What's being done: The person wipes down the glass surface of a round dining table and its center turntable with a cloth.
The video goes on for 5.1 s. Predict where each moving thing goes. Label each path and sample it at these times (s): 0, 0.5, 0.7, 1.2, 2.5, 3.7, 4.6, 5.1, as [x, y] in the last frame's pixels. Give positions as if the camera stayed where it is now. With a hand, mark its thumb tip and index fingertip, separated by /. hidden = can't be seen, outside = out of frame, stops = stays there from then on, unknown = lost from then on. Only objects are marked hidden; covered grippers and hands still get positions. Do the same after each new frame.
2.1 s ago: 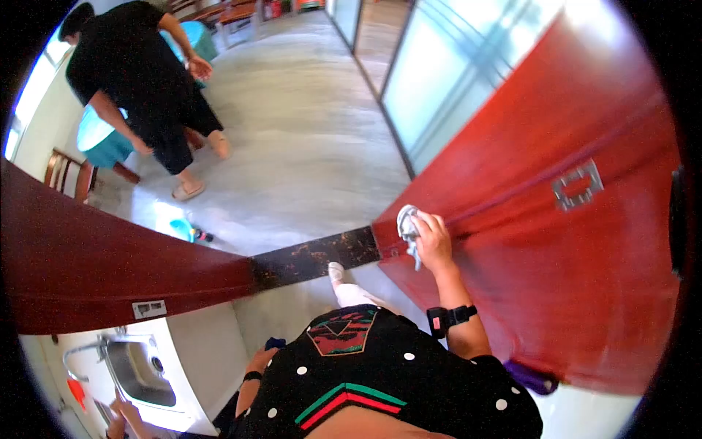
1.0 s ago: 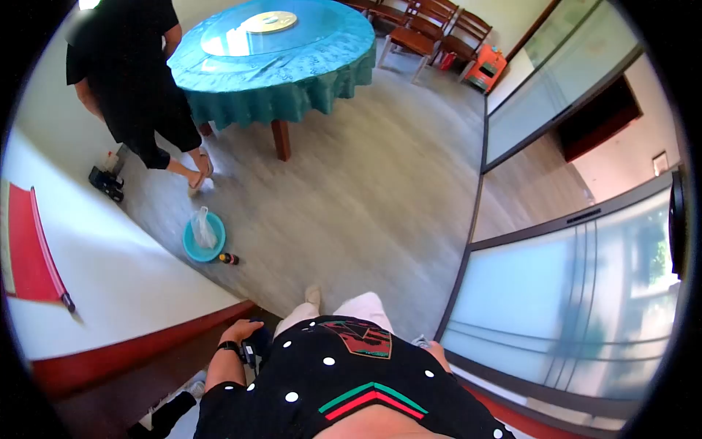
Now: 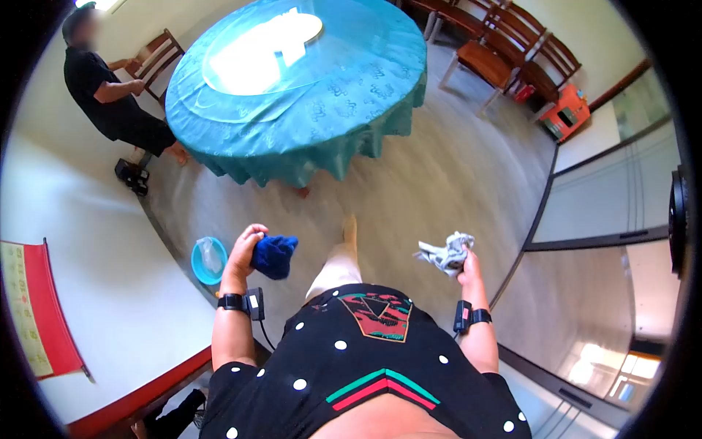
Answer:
grey-white cloth: [446, 254] [420, 121] [412, 82] [374, 35] [335, 36] [329, 67] [338, 60] [349, 30]
dark blue cloth: [274, 256] [291, 140] [302, 125] [322, 104] [329, 96] [334, 122] stops
left hand: [261, 234]/[264, 230] [282, 116]/[290, 123] [294, 101]/[300, 108] [309, 88]/[312, 96] [313, 86]/[317, 93] [324, 112]/[319, 121] stops
right hand: [461, 245]/[456, 245] [431, 105]/[429, 108] [416, 69]/[415, 72] [371, 27]/[371, 27] [328, 42]/[323, 34] [330, 75]/[316, 68] [339, 67]/[326, 60] [349, 34]/[343, 28]

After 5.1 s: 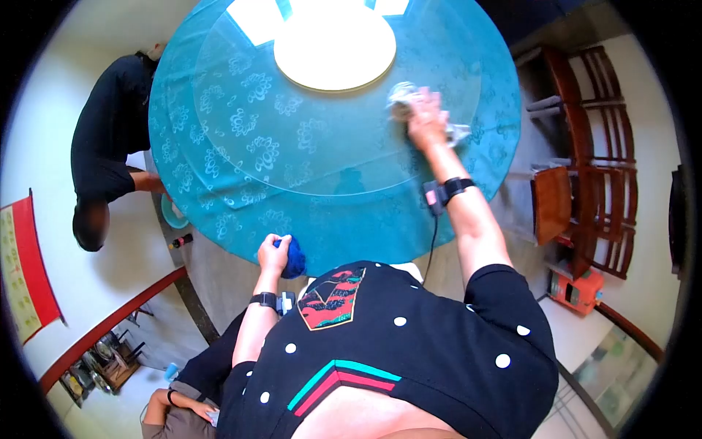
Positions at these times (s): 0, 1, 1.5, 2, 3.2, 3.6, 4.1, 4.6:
grey-white cloth: [415, 110] [409, 87] [362, 152] [369, 175] [338, 170] [440, 117] [431, 132] [305, 187]
right hand: [409, 117]/[410, 100] [403, 94]/[404, 78] [358, 161]/[353, 140] [377, 184]/[364, 171] [346, 180]/[330, 166] [444, 131]/[450, 111] [424, 148]/[433, 129] [330, 198]/[311, 186]

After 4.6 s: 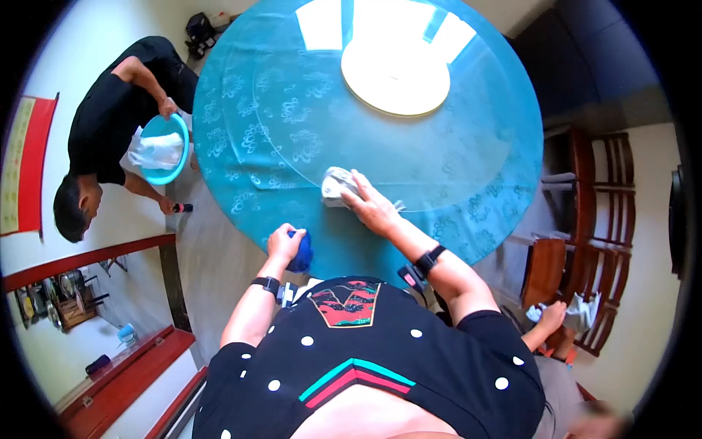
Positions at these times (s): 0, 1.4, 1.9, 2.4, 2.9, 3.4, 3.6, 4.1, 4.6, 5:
grey-white cloth: [340, 188] [337, 175] [479, 167] [343, 181] [470, 146] [371, 177] [476, 172] [348, 179] [479, 195] [436, 222]
dark blue cloth: [301, 251] [299, 252] [281, 267] [303, 246] [306, 240] [306, 242] [305, 242] [304, 243] [306, 240] [355, 274]
left hand: [304, 230]/[294, 235] [303, 232]/[295, 235] [280, 252]/[274, 253] [311, 227]/[301, 200] [314, 221]/[302, 184] [315, 219]/[300, 187] unknown
right hand: [359, 205]/[346, 188] [355, 196]/[346, 180] [473, 177]/[482, 164] [368, 197]/[356, 183] [460, 163]/[467, 151] [390, 195]/[383, 180] [474, 187]/[479, 172] [364, 203]/[358, 185] [477, 208]/[483, 195] [436, 245]/[435, 233]

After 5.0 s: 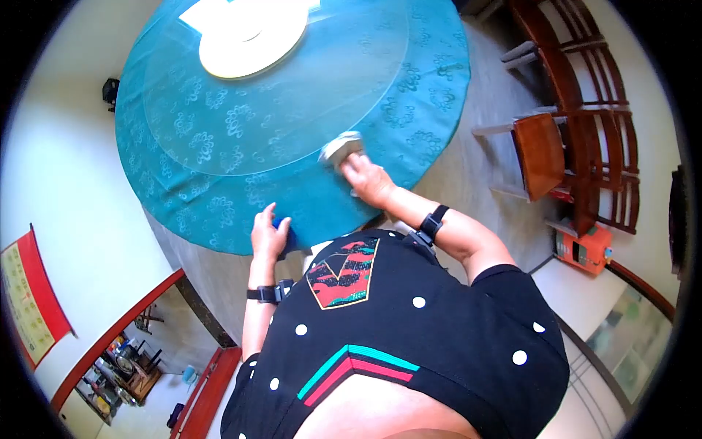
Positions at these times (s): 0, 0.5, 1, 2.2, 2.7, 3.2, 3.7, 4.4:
grey-white cloth: [342, 150] [456, 79] [375, 156] hidden [303, 85] [291, 6] [242, 16] outside
dark blue cloth: [286, 239] [311, 238] [319, 260] [309, 130] [365, 164] [362, 157] [357, 156] [356, 156]
left hand: [286, 220]/[272, 204] [318, 235]/[301, 213] [323, 253]/[307, 236] [324, 98]/[312, 100] [338, 171]/[341, 181] stops
right hand: [356, 174]/[346, 162] [457, 94]/[457, 88] [402, 156]/[391, 153] unknown

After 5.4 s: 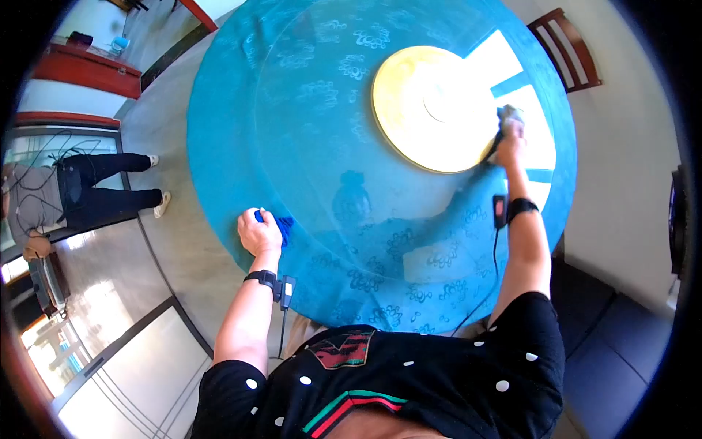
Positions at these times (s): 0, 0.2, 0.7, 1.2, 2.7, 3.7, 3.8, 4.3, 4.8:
grey-white cloth: [508, 121] [521, 107] [283, 181] [530, 195] [291, 196] [280, 142] [323, 108] [493, 209] [319, 191]
right hand: [505, 137]/[509, 120] [506, 109]/[509, 98] [317, 197]/[292, 189] [515, 190]/[526, 178] [324, 219]/[306, 201] [310, 168]/[293, 146] [344, 138]/[332, 115] [475, 220]/[492, 209] [347, 223]/[331, 199]

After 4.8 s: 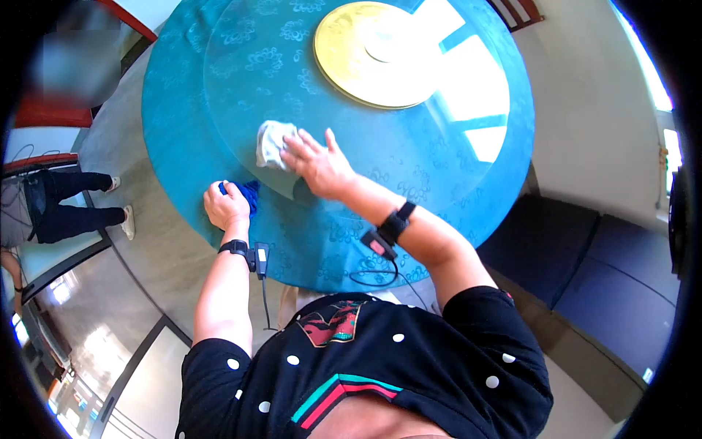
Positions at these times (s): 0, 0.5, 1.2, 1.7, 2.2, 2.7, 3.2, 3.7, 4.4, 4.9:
grey-white cloth: [275, 145] [474, 139] [286, 142] [457, 156] [310, 136] [448, 156] [368, 165] [332, 98] [426, 154] [345, 169]
left hand: [226, 182]/[222, 184] [227, 181]/[223, 183] [226, 181]/[222, 183] [228, 179]/[223, 181] [228, 180]/[224, 182] [230, 178]/[225, 181] [250, 172]/[229, 181] [249, 174]/[229, 182] [241, 173]/[227, 183] [237, 174]/[227, 184]
right hand: [310, 172]/[289, 150] [462, 153]/[475, 136] [322, 174]/[301, 148] [445, 177]/[455, 157] [346, 166]/[325, 144] [439, 176]/[447, 155] [374, 202]/[369, 175] [347, 131]/[334, 108] [410, 185]/[423, 160] [363, 199]/[354, 180]

